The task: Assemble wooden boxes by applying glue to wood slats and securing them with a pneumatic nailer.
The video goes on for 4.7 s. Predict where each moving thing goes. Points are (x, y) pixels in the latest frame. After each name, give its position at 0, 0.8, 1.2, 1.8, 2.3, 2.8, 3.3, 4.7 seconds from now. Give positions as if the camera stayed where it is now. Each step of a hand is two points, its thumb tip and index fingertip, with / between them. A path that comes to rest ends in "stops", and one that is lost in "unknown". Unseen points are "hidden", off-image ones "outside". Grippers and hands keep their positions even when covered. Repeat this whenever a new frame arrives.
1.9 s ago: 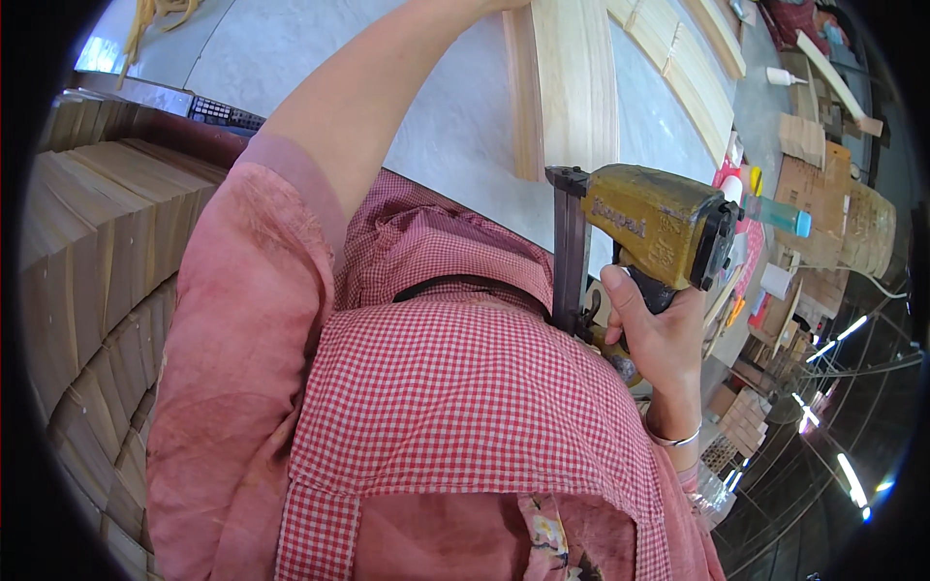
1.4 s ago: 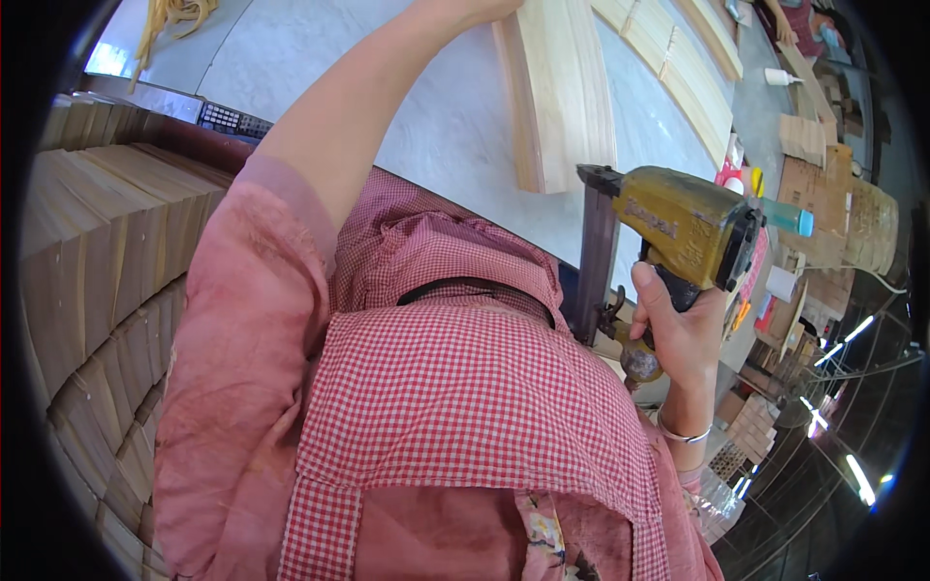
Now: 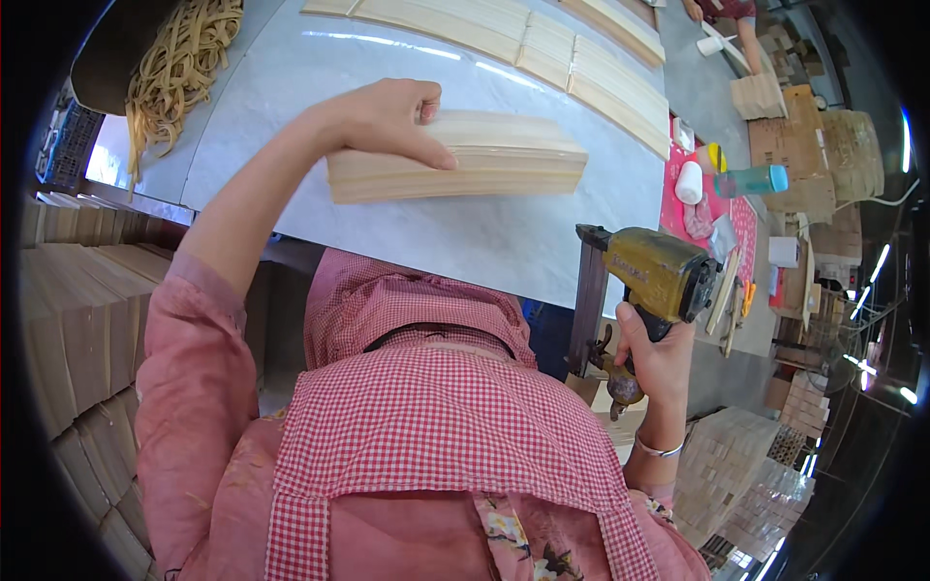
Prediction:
light wooden box: (458, 155) (491, 171) (492, 172) (477, 168) (476, 169) (475, 168) (455, 156) (492, 175)
yellow pneumatic nailer: (647, 283) (619, 225) (613, 232) (514, 246) (502, 252) (499, 248) (455, 197) (688, 262)
left hand: (444, 166)/(414, 123) (485, 201)/(473, 161) (484, 205)/(474, 161) (422, 232)/(396, 132) (424, 229)/(391, 134) (423, 231)/(392, 133) (428, 228)/(390, 134) (402, 255)/(404, 234)
right hand: (624, 309)/(632, 298) (605, 255)/(614, 254) (598, 261)/(606, 263) (520, 289)/(540, 258) (504, 301)/(527, 269) (499, 302)/(527, 266) (482, 252)/(511, 213) (681, 283)/(697, 282)

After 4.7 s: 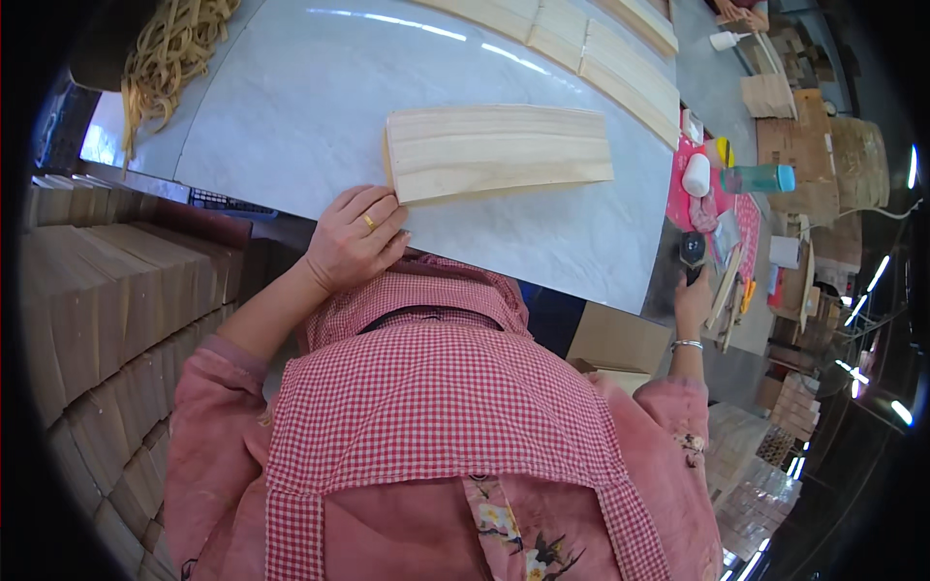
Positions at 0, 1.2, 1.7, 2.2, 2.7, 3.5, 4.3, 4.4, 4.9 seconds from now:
light wooden box: (498, 153) (456, 146) (457, 155) (497, 161) (477, 162) (472, 161) (468, 155) (465, 151) (443, 153)
yellow pneumatic nailer: (692, 253) (686, 274) stops
metal pliers with yellowish handles: hidden hidden hidden hidden (733, 321) (719, 320) (498, 318) (478, 302) (609, 231)
left hand: (402, 233)/(405, 211) (320, 94)/(311, 114) (318, 100)/(299, 134) (477, 175)/(487, 84) (484, 207)/(493, 112) (487, 199)/(475, 113) (488, 183)/(506, 115) (507, 188)/(524, 122) (544, 194)/(540, 127)
right hand: (683, 274)/(699, 274) (554, 191)/(576, 173) (548, 212)/(572, 205) (688, 244)/(697, 242) (716, 316)/(716, 323) (714, 331)/(711, 333) (499, 326)/(494, 326) (475, 325)/(486, 311) (590, 278)/(611, 243)

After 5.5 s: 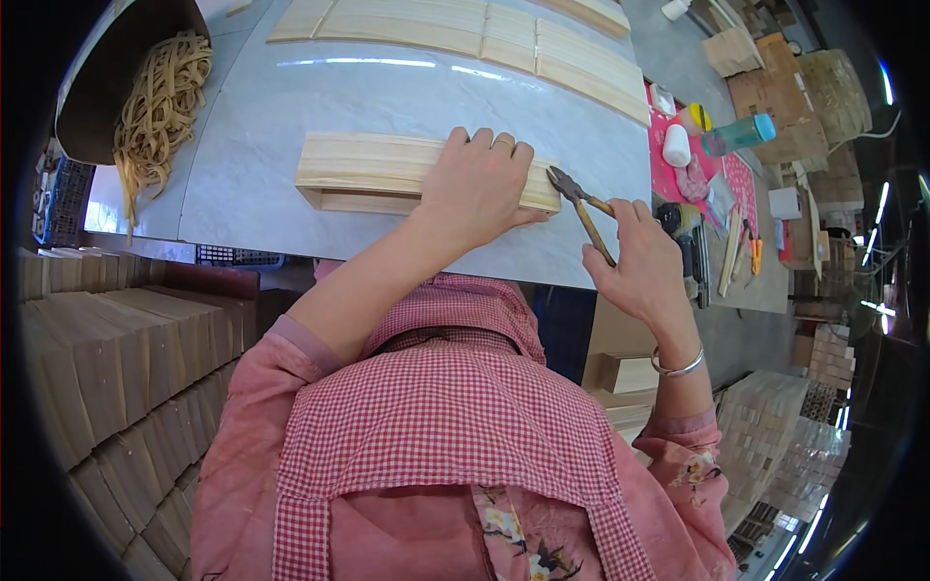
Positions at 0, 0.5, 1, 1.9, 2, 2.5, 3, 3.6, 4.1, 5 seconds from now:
right hand: (594, 247)/(613, 216) (589, 257)/(602, 237) (615, 238)/(618, 205) (612, 243)/(620, 194) (615, 244)/(623, 191) (597, 268)/(605, 222) (609, 245)/(620, 189) (610, 247)/(623, 193) (602, 255)/(612, 214) (605, 262)/(613, 229)

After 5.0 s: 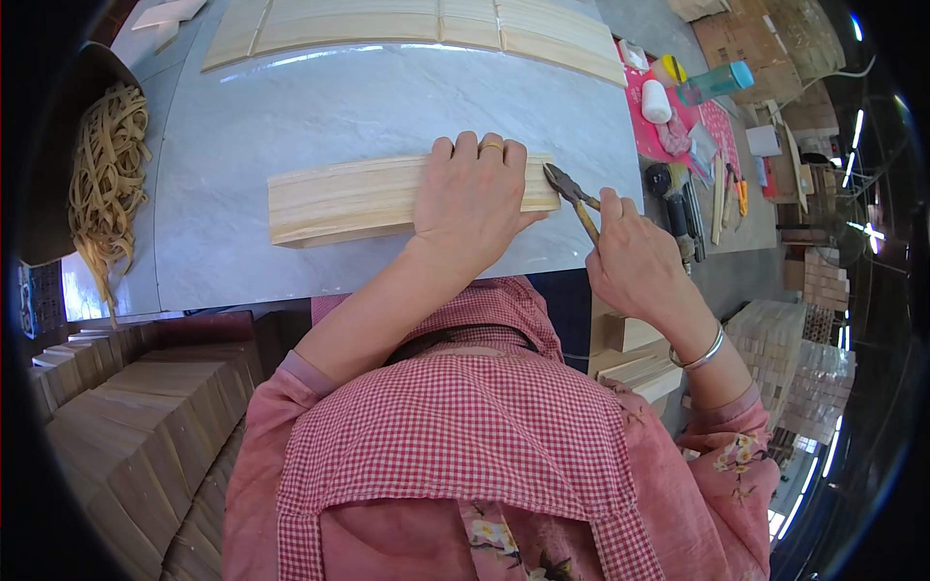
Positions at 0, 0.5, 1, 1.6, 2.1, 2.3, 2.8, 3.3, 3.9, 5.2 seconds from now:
metal pliers with yellowish handles: (575, 196) (574, 201) (590, 196) (573, 199) (578, 198) (581, 194) (573, 177) (575, 175) (578, 172) (594, 311)
left hand: (533, 204)/(500, 162) (540, 203)/(501, 164) (539, 204)/(497, 164) (540, 205)/(499, 163) (540, 205)/(501, 162) (539, 205)/(500, 162) (538, 204)/(496, 161) (531, 203)/(495, 162) (533, 203)/(503, 156) (515, 201)/(521, 155)
right hand: (609, 245)/(612, 209) (601, 255)/(604, 239) (614, 235)/(621, 193) (598, 245)/(605, 221) (595, 249)/(601, 221) (607, 236)/(612, 198) (608, 205)/(608, 175) (601, 190)/(607, 175) (598, 177)/(606, 169) (599, 336)/(606, 300)

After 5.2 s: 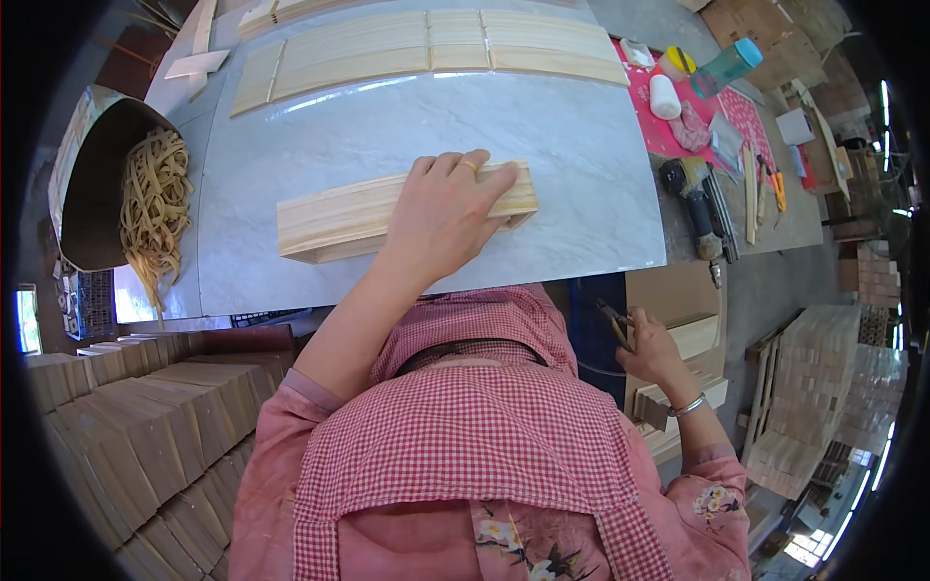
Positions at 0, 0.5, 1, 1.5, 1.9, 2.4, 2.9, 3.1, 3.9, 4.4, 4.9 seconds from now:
light wooden box: (400, 212) (410, 206) (426, 213) (435, 207) (430, 203) (397, 213) (395, 210) (393, 211) (406, 209) (401, 213) (396, 212)
metal pliers with yellowish handles: (618, 324) (614, 323) (713, 346) (770, 182) (749, 179) stops
white glue bottle with red nozzle: (664, 97) (664, 97) (664, 97) (664, 97) (664, 97) (681, 93) (616, 205) (609, 205) (672, 118) (647, 89) (647, 89)
left hand: (503, 212)/(502, 166) (483, 236)/(493, 184) (471, 233)/(483, 175) (473, 234)/(480, 175) (483, 237)/(482, 180) (503, 220)/(479, 166) (512, 216)/(485, 163) (512, 216)/(483, 165) (506, 226)/(482, 172) stops
right hand: (625, 350)/(631, 312) (600, 336)/(595, 325) (708, 338)/(705, 328) (781, 198)/(779, 193) (670, 99)/(684, 105) (679, 101)/(692, 102) (621, 223)/(652, 189) (609, 225)/(643, 185) (668, 123)/(693, 131) (593, 118)/(580, 90) (571, 196)/(525, 167)

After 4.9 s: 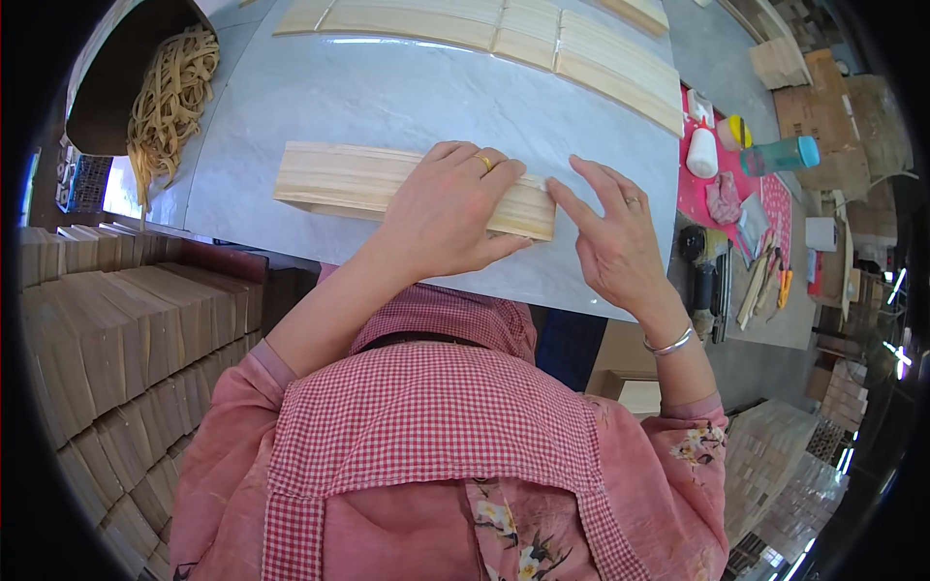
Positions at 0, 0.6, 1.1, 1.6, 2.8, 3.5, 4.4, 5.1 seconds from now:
light wooden box: (410, 187) (410, 186) (409, 189) (416, 186) (293, 131) (259, 120) hidden hidden
left hand: (517, 234)/(516, 170) (519, 233)/(517, 170) (517, 234)/(516, 171) (523, 234)/(517, 170) (270, 152)/(251, 160) (272, 213)/(268, 196) unknown
right hand: (592, 230)/(557, 185) (597, 239)/(565, 192) (601, 232)/(564, 182) (586, 232)/(566, 182) (714, 184)/(722, 184) (476, 223)/(471, 193) (466, 191)/(471, 178) (466, 219)/(466, 183)

